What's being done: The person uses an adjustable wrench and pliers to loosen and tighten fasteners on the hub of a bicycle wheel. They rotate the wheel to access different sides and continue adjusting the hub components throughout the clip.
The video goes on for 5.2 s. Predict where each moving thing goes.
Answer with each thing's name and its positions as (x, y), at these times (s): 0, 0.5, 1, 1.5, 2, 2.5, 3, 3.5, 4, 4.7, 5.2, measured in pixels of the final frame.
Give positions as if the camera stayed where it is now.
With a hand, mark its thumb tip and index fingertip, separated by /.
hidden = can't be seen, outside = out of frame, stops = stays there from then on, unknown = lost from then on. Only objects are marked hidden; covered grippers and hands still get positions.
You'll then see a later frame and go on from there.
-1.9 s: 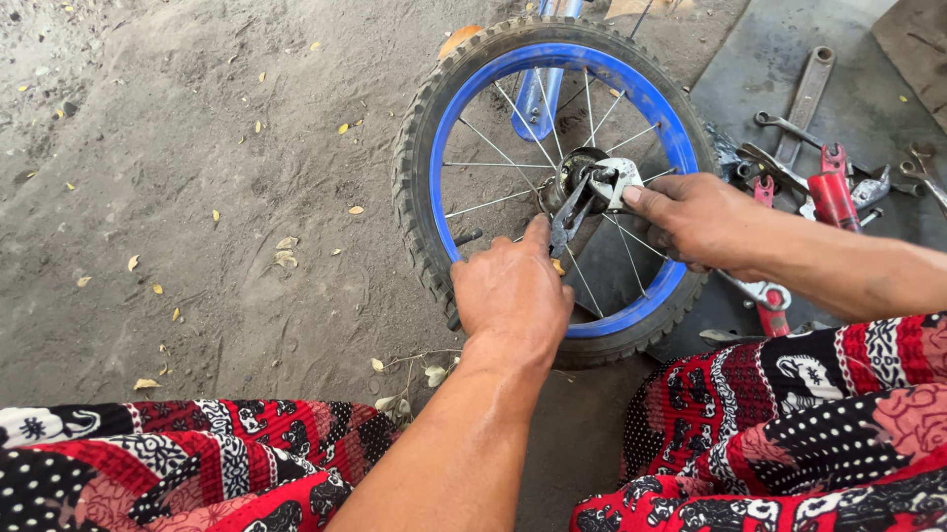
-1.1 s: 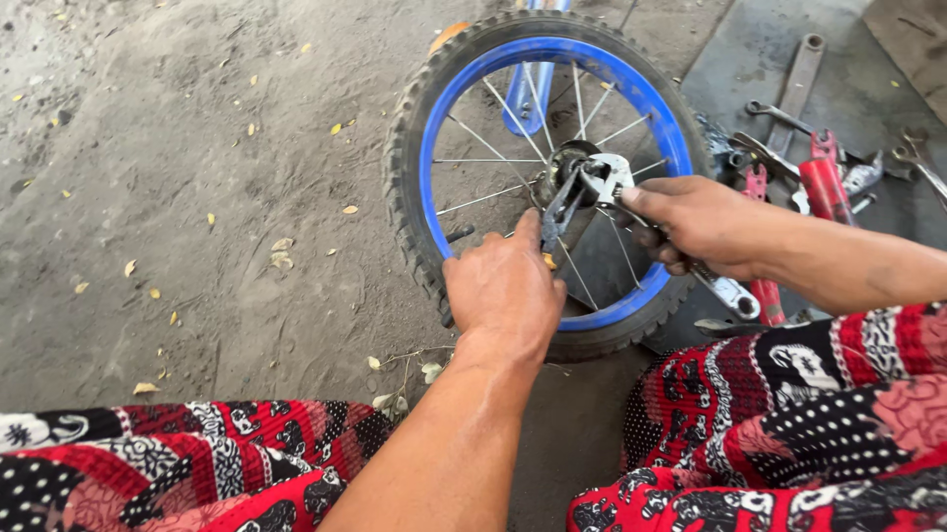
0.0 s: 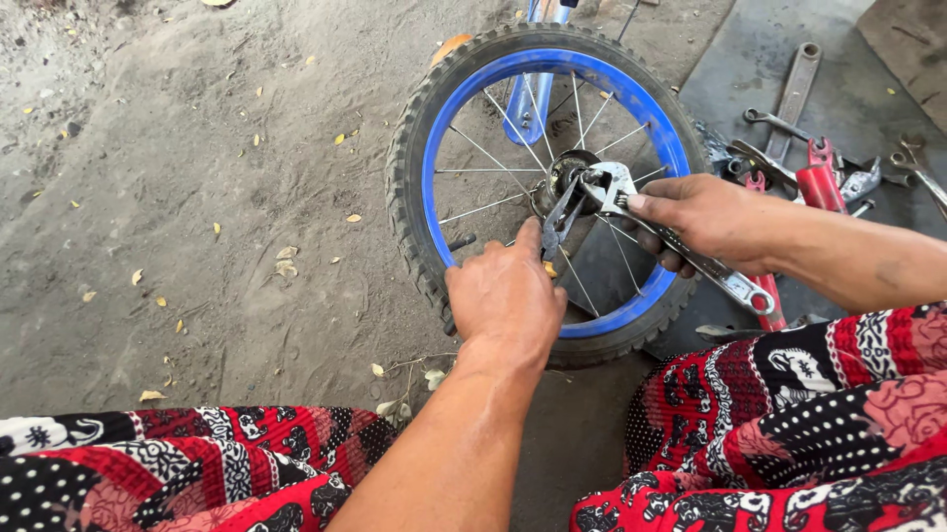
silver adjustable wrench: (676, 241) (683, 194) (679, 184) (688, 241) (692, 251) (662, 258) (669, 247) (680, 225) (668, 253) (670, 244) (684, 212)
pliers with yellow and black handles: (549, 247) (549, 247) (550, 242) (565, 244) (575, 249) (574, 251) (572, 249) (575, 252) (570, 251) (572, 246) (579, 242)
left hand: (557, 296)/(528, 229) (557, 293)/(531, 231) (554, 287)/(528, 224) (572, 282)/(524, 220) (582, 281)/(534, 245) (580, 284)/(532, 246) (582, 283)/(534, 248) (576, 287)/(538, 259) (579, 280)/(537, 247) (577, 282)/(542, 257) (578, 274)/(546, 255)
right hand: (625, 200)/(628, 228) (630, 182)/(648, 198) (638, 171)/(644, 183) (647, 207)/(645, 231) (644, 211)/(645, 236) (625, 215)/(621, 241) (625, 207)/(621, 230) (630, 207)/(647, 229) (637, 206)/(626, 231) (629, 202)/(625, 227) (645, 182)/(648, 214)

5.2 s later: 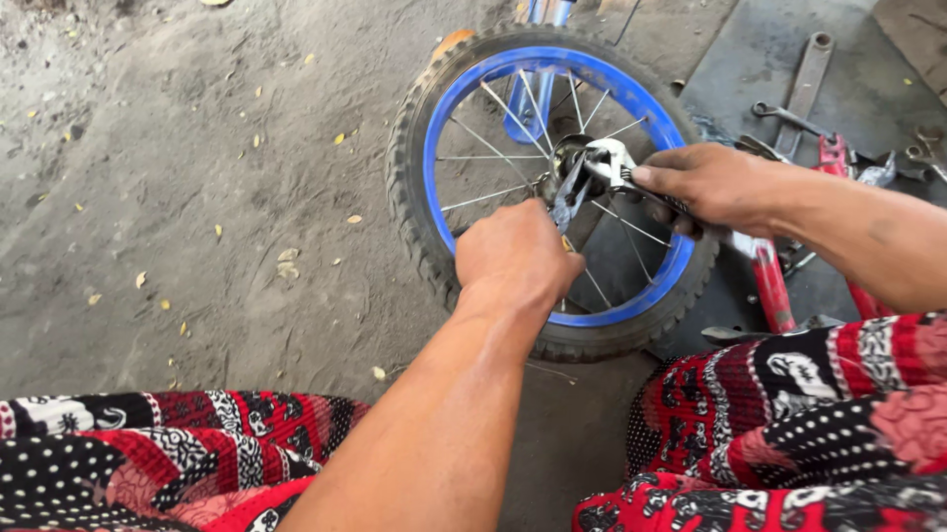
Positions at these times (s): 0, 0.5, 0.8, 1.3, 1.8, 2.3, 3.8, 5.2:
silver adjustable wrench: (675, 202) (693, 223) (680, 234) (692, 245) (687, 264) (642, 292) (638, 282) (710, 258)
pliers with yellow and black handles: (561, 220) (547, 230) (519, 254) (517, 276) (452, 287) stops
left hand: (571, 265)/(539, 247) (572, 238)/(523, 230) (537, 243)/(511, 246) (543, 229)/(525, 227) (525, 221)/(498, 213) (550, 201)/(530, 207) (572, 173)/(545, 186) (562, 174)/(539, 183)
right hand: (635, 174)/(639, 205) (646, 190)/(642, 218) (641, 204)/(635, 228) (634, 217)/(629, 239) (633, 224)/(632, 250) (615, 240)/(611, 264) (620, 208)/(616, 233) (694, 200)/(682, 212)

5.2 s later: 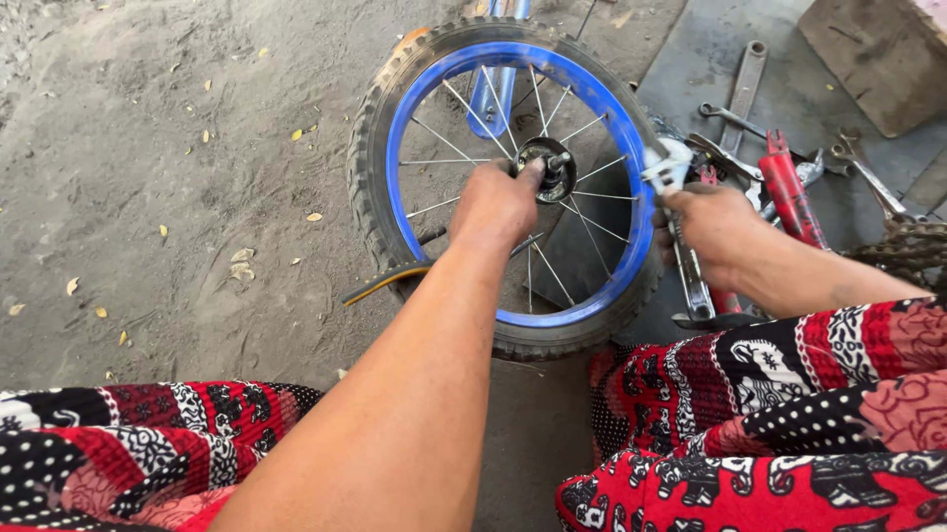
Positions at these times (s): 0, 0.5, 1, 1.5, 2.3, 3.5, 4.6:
small bicycle wheel with blue rim: (518, 185) (515, 193) (557, 197) (621, 159) (599, 166) (607, 165) (612, 165)
silver adjustable wrench: (681, 233) (721, 226) (737, 325) stops
pliers with yellow and black handles: (425, 267) (425, 267) (487, 328) (527, 323) (536, 341) stops
left hand: (536, 163)/(513, 173) (507, 171)/(493, 185) (471, 169)/(492, 191) (499, 148)/(521, 184) (515, 175)/(533, 198) stops
right hand: (663, 192)/(652, 203) (704, 216)/(695, 216) (686, 165)/(658, 183) (656, 185)/(643, 202) (649, 181)/(633, 160) (687, 222)/(655, 201) (682, 185)/(656, 179)

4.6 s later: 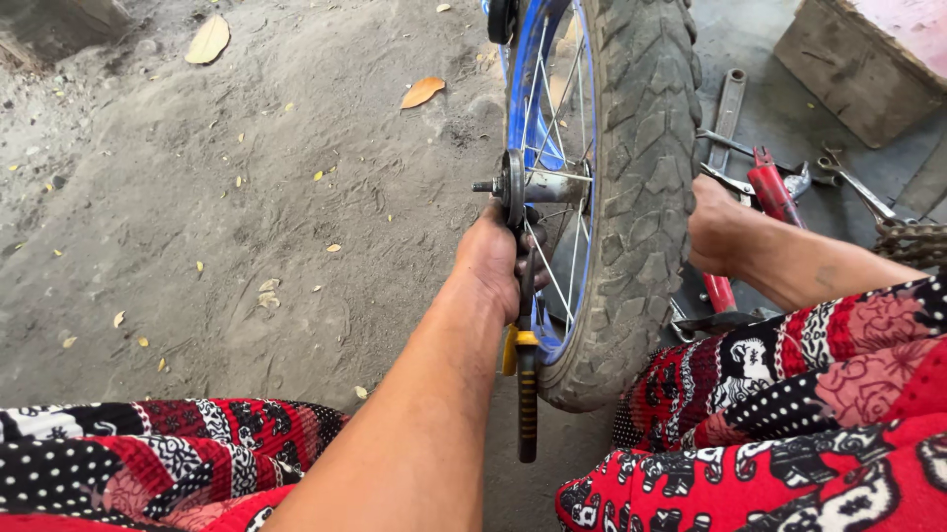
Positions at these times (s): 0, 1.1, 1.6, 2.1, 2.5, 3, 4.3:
small bicycle wheel with blue rim: (595, 185) (585, 185) (534, 191) (559, 191) (570, 190) (571, 193) (426, 188)
pliers with yellow and black handles: (524, 338) (517, 342) (489, 345) (501, 347) (508, 347) (508, 350) (391, 326)
left hand: (502, 196)/(526, 217) (494, 195)/(518, 217) (462, 196)/(506, 211) (472, 198)/(508, 219) (478, 195)/(516, 222) (485, 201)/(516, 226) (274, 291)/(242, 329)
right hand: (664, 200)/(641, 196) (642, 187)/(628, 198) (599, 176)/(596, 209) (620, 171)/(614, 200) (620, 169)/(617, 208) (621, 179)/(613, 207) (483, 193)/(497, 218)

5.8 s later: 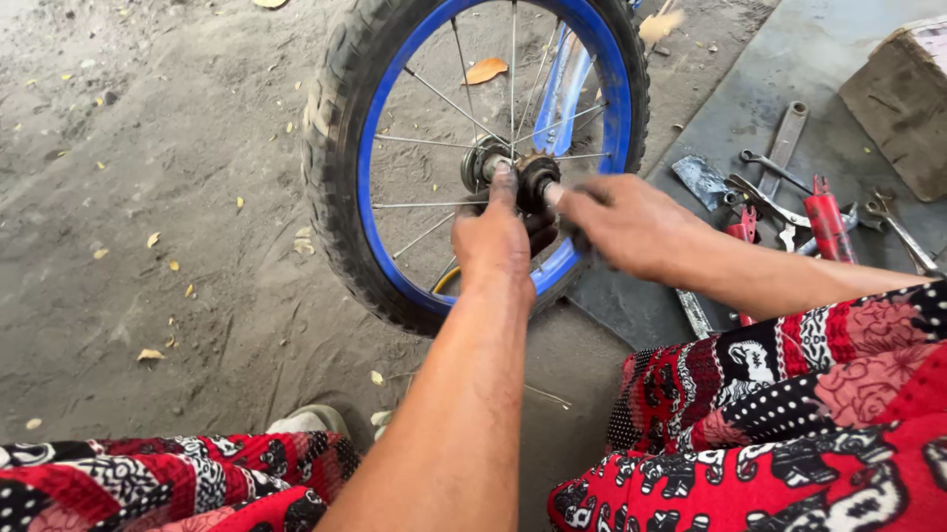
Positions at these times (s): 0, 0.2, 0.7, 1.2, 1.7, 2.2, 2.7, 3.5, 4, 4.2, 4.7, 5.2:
right hand: (543, 197)/(570, 209) (558, 212)/(584, 193) (550, 215)/(569, 194) (549, 202)/(573, 201) (544, 193)/(563, 202) (547, 194)/(566, 205) (549, 205)/(577, 193) (544, 196)/(572, 202) (545, 198)/(567, 207) (550, 211)/(575, 194) (549, 216)/(571, 189) (546, 196)/(570, 202)

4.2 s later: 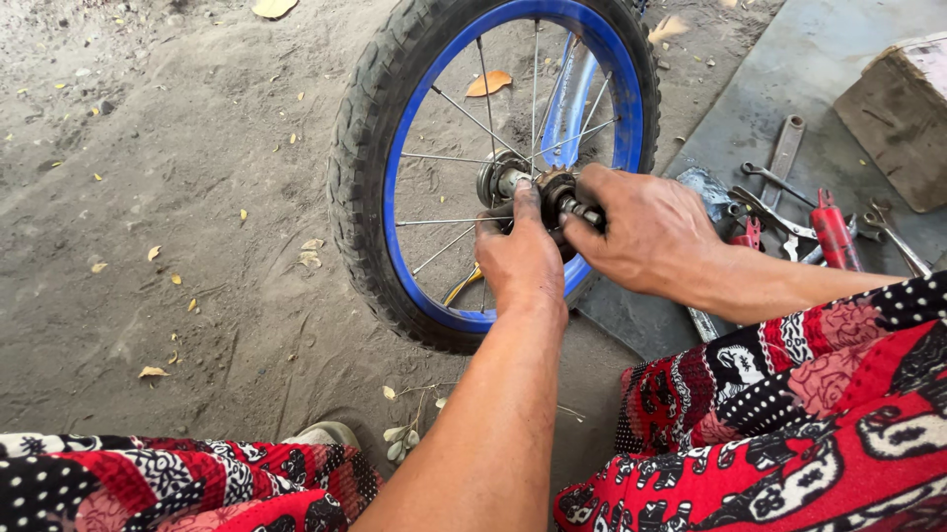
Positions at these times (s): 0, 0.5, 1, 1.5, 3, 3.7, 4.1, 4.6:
right hand: (569, 218)/(593, 201) (568, 223)/(590, 196) (565, 203)/(587, 209) (566, 195)/(584, 213) (563, 213)/(592, 205) (564, 208)/(582, 213) (567, 207)/(586, 208) (569, 200)/(576, 222)

